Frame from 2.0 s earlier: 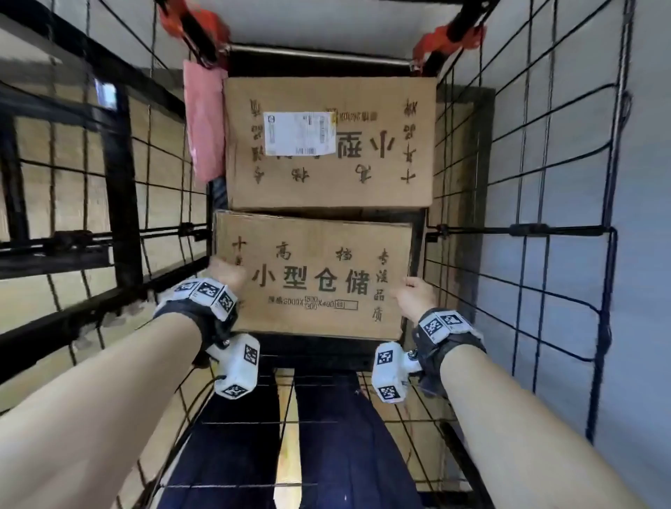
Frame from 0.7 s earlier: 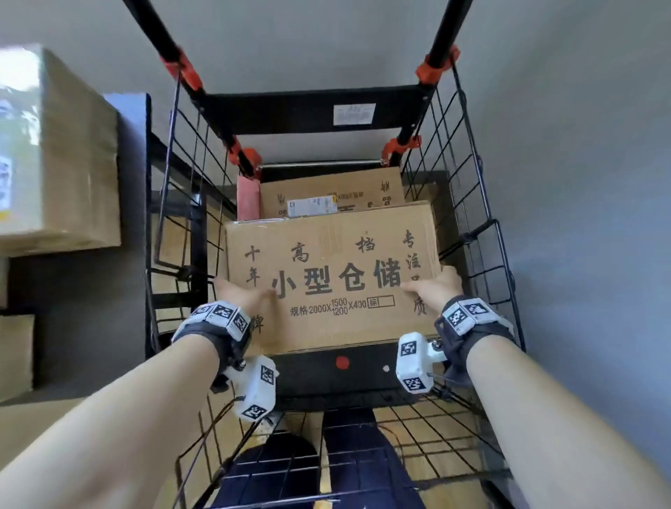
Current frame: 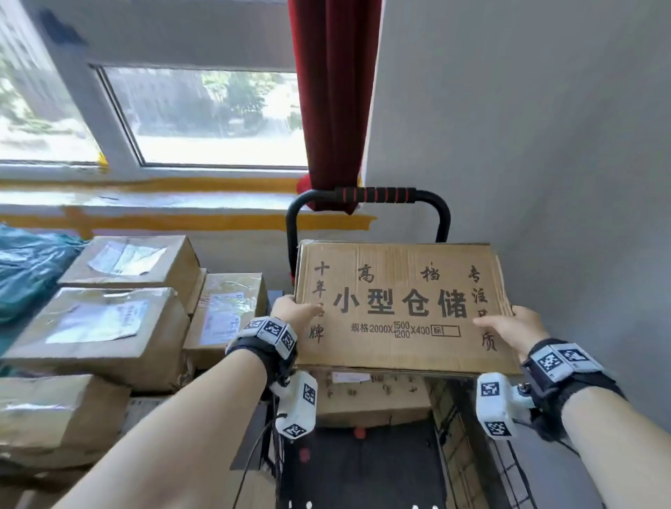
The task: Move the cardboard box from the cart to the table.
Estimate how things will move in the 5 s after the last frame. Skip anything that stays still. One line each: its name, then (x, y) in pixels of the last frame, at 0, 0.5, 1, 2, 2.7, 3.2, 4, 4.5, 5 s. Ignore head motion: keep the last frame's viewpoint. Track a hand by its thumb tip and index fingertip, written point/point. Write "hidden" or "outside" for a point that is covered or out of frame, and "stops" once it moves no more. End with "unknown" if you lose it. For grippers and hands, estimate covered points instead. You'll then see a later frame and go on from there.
flat printed cardboard box: (402, 306) (308, 230) (164, 252) (143, 259) (150, 256) stops
printed cardboard box with shipping label: (369, 397) (369, 397) (369, 397) (369, 397) (369, 397) (369, 397) (366, 375) (365, 381) (370, 371)
left hand: (322, 305)/(309, 302) (155, 227)/(153, 224) outside outside (107, 189)/(102, 182) (353, 259)/(349, 260) (324, 392)/(309, 395) (321, 398)/(308, 402) (317, 379)/(302, 386)
right hand: (473, 322)/(485, 315) (371, 239)/(386, 233) (248, 253)/(251, 241) (206, 264)/(211, 254) (285, 238)/(288, 236) (420, 294)/(419, 293) (404, 390)/(424, 384) (409, 392)/(428, 392) (413, 377)/(437, 380)

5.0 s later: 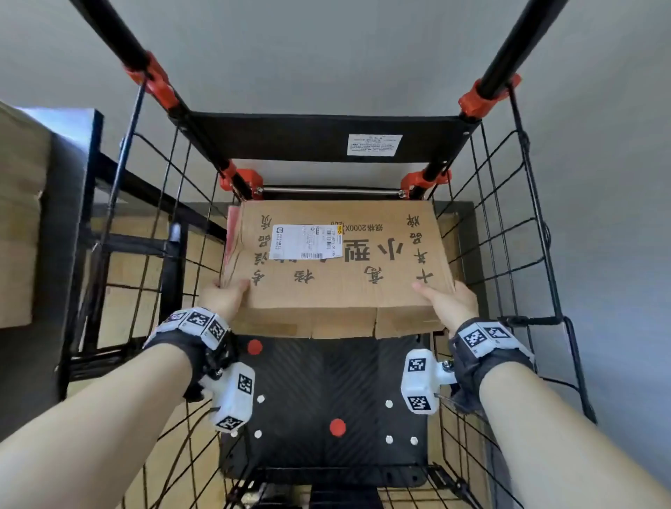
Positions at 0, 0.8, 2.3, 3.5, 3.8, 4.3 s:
printed cardboard box with shipping label: (341, 262) (404, 234) outside outside stops
left hand: (245, 279)/(226, 286) outside/(1, 275) unknown
right hand: (413, 281)/(452, 278) outside unknown

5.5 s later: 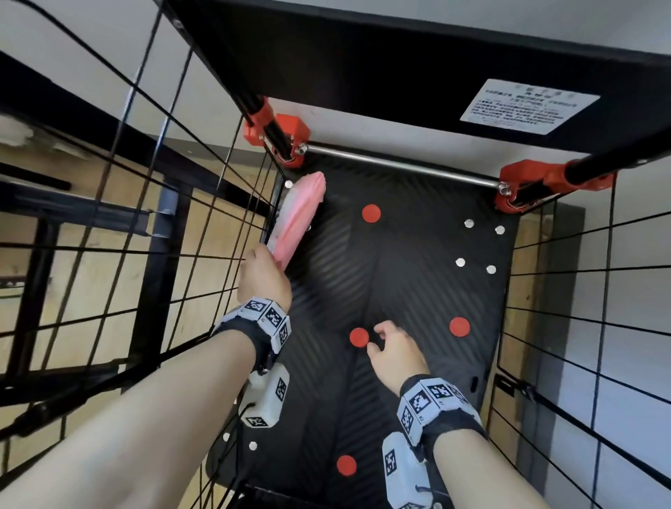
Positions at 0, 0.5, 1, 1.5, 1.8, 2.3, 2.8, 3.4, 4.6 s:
pink mailer bag: (297, 218) (317, 274) outside hidden hidden hidden hidden hidden hidden
left hand: (275, 261)/(267, 259) (252, 327)/(259, 320) unknown
right hand: (370, 340)/(375, 326) (377, 394)/(382, 371) unknown

